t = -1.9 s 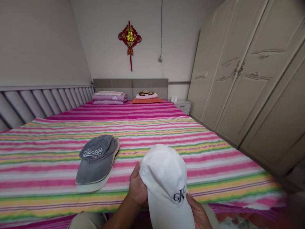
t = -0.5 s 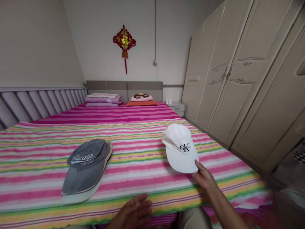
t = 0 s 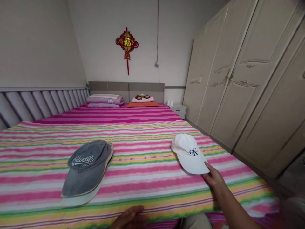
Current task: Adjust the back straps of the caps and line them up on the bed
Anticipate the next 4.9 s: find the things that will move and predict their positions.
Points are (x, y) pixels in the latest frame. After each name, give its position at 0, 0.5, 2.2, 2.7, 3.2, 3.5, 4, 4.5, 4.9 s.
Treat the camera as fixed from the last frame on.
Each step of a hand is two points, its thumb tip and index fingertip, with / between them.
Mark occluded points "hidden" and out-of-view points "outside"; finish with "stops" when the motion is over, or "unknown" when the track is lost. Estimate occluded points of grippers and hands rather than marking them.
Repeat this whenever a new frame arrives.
white CK baseball cap: (190, 153) (188, 156) (173, 170) stops
gray Always baseball cap: (88, 167) (88, 167) (88, 167) (87, 168) (87, 167) (87, 159) (112, 196) (119, 217) (127, 221)
right hand: (202, 161)/(200, 158) (200, 174)/(206, 172) unknown

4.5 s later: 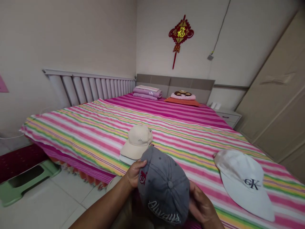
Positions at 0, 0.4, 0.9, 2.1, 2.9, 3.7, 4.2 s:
gray Always baseball cap: (164, 188) (170, 195) (178, 200) (167, 211) (165, 210) (166, 213) (165, 215)
left hand: (148, 163)/(157, 157) (148, 168)/(157, 165) (158, 174)/(163, 171) (170, 177)/(171, 174) (166, 172)/(168, 167) (166, 172)/(168, 167) (167, 174)/(170, 170)
right hand: (191, 190)/(178, 184) (200, 177)/(187, 178) (212, 194)/(202, 182) (175, 173)/(174, 184) (176, 169)/(173, 178) (173, 176)/(172, 181) (173, 177)/(174, 185)

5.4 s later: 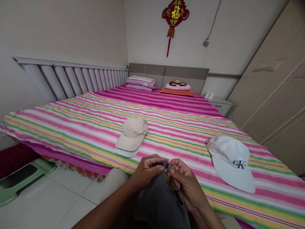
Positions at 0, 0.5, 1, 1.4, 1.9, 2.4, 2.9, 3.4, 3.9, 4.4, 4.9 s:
left hand: (166, 168)/(169, 163) (166, 169)/(168, 163) (164, 165)/(164, 165) (164, 163)/(160, 170) (165, 162)/(170, 165) (168, 174)/(169, 178) (165, 176)/(169, 176) (167, 174)/(165, 175) (169, 172)/(164, 174) stops
right hand: (171, 168)/(171, 165) (167, 168)/(167, 164) (167, 171)/(165, 166) (166, 174)/(164, 171) (166, 175)/(166, 174) (174, 167)/(175, 169) (176, 163)/(174, 170) (177, 163)/(177, 171) (173, 169)/(177, 173) (170, 168)/(174, 172) (171, 167)/(175, 172)

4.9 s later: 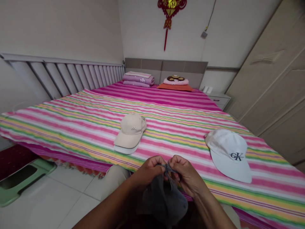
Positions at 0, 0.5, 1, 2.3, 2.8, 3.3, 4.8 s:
left hand: (167, 169)/(165, 167) (167, 169)/(165, 168) (167, 168)/(166, 170) (168, 169)/(167, 170) (163, 164)/(161, 165) (163, 165)/(160, 162) (166, 165)/(167, 165)
right hand: (169, 162)/(174, 167) (171, 164)/(173, 167) (169, 169)/(173, 171) (170, 167)/(173, 168) (166, 172)/(163, 162) (164, 168)/(162, 167) (176, 164)/(177, 169)

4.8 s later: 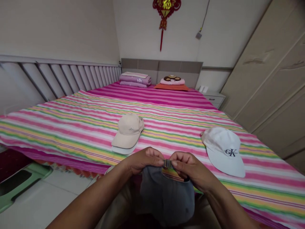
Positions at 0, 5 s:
gray Always baseball cap: (167, 194) (173, 176)
left hand: (163, 163)/(164, 163) (157, 152)/(163, 149)
right hand: (172, 162)/(174, 166) (190, 167)/(186, 162)

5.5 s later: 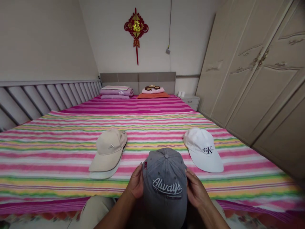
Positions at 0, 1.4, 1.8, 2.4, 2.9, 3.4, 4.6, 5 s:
gray Always baseball cap: (165, 187) (171, 154) (172, 154) (173, 154) (172, 154) (172, 155) (173, 151) (176, 146)
left hand: (145, 163)/(153, 163) (158, 143)/(160, 147) (166, 133)/(167, 134) (170, 134)/(171, 134) (171, 136)/(167, 135) (172, 134)/(167, 135) (172, 131)/(171, 132) (174, 127)/(174, 127)
right hand: (182, 171)/(181, 164) (184, 151)/(183, 148) (188, 164)/(189, 162) (184, 171)/(185, 175) (178, 139)/(178, 139) (179, 139)/(178, 140) (180, 168)/(183, 175) (181, 162)/(184, 167)

